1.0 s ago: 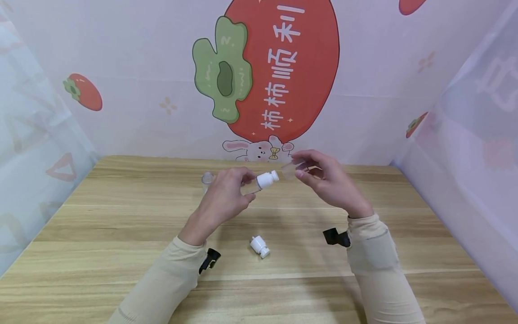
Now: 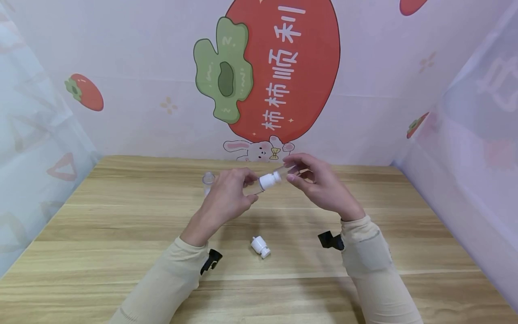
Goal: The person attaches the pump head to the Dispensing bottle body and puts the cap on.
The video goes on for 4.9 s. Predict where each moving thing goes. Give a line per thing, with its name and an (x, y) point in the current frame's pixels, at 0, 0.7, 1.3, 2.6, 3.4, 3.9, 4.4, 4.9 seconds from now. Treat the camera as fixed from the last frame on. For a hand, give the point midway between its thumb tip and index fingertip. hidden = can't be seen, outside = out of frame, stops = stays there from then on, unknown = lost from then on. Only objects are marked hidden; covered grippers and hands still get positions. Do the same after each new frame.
clear plastic cap: (284, 173) (283, 175) (279, 178) (278, 179) (277, 180) (276, 180) (274, 179) (268, 175)
right hand: (281, 172) (276, 174) (271, 178) (270, 181) (269, 182) (267, 182) (266, 179) (269, 174)

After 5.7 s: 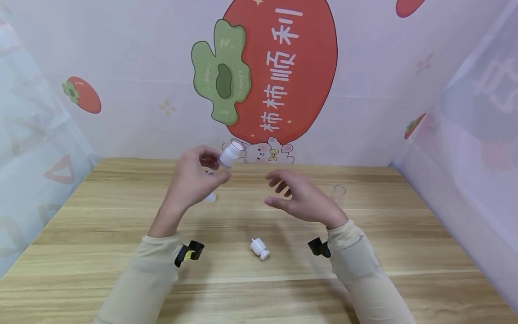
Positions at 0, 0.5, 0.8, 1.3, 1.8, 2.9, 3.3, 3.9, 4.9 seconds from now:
clear bottle with white pump: (222, 163) (199, 156) (189, 159) (183, 168) (180, 175) (175, 178) stops
clear plastic cap: (235, 148) (206, 139) (190, 141) (182, 152) (177, 159) (171, 163) stops
left hand: (220, 166) (196, 157) (186, 160) (179, 167) (175, 173) (170, 177) (169, 172) (170, 153) (206, 167)
right hand: (262, 192) (254, 209) (254, 218) (254, 223) (254, 224) (254, 226) (254, 228) (255, 241) (256, 252)

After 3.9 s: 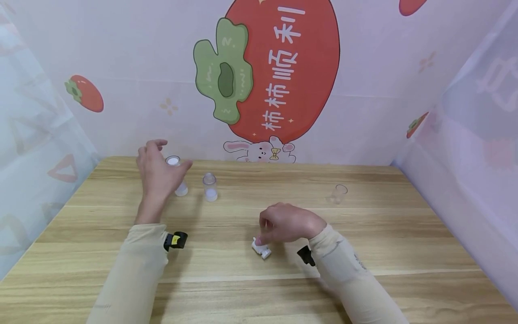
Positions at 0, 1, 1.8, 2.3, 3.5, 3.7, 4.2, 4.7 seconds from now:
clear bottle body: (210, 187) (210, 187) (210, 186) (210, 187) (214, 176) (216, 172) (221, 165) (225, 161)
white pump head: (261, 248) (260, 247) (260, 245) (262, 240) (265, 228) (266, 223) (267, 214) (270, 199)
left hand: (172, 152) (208, 166) (208, 183) (206, 185) (211, 175) (214, 172) (220, 165) (226, 161)
right hand: (257, 240) (257, 251) (257, 250) (258, 246) (262, 234) (262, 230) (261, 218) (262, 204)

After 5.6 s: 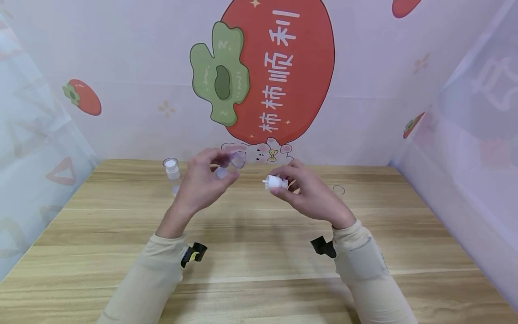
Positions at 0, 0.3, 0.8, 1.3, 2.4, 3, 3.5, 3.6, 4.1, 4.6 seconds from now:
clear bottle body: (231, 166) (233, 168) (239, 173) (244, 179) (250, 185) (254, 188) stops
white pump head: (276, 183) (278, 181) (282, 176) (285, 172) (282, 173) (278, 176) (273, 179) stops
left hand: (231, 166) (234, 169) (239, 176) (243, 182) (250, 190) (254, 192) stops
right hand: (267, 188) (269, 185) (273, 179) (277, 175) (276, 175) (272, 179) (267, 183) stops

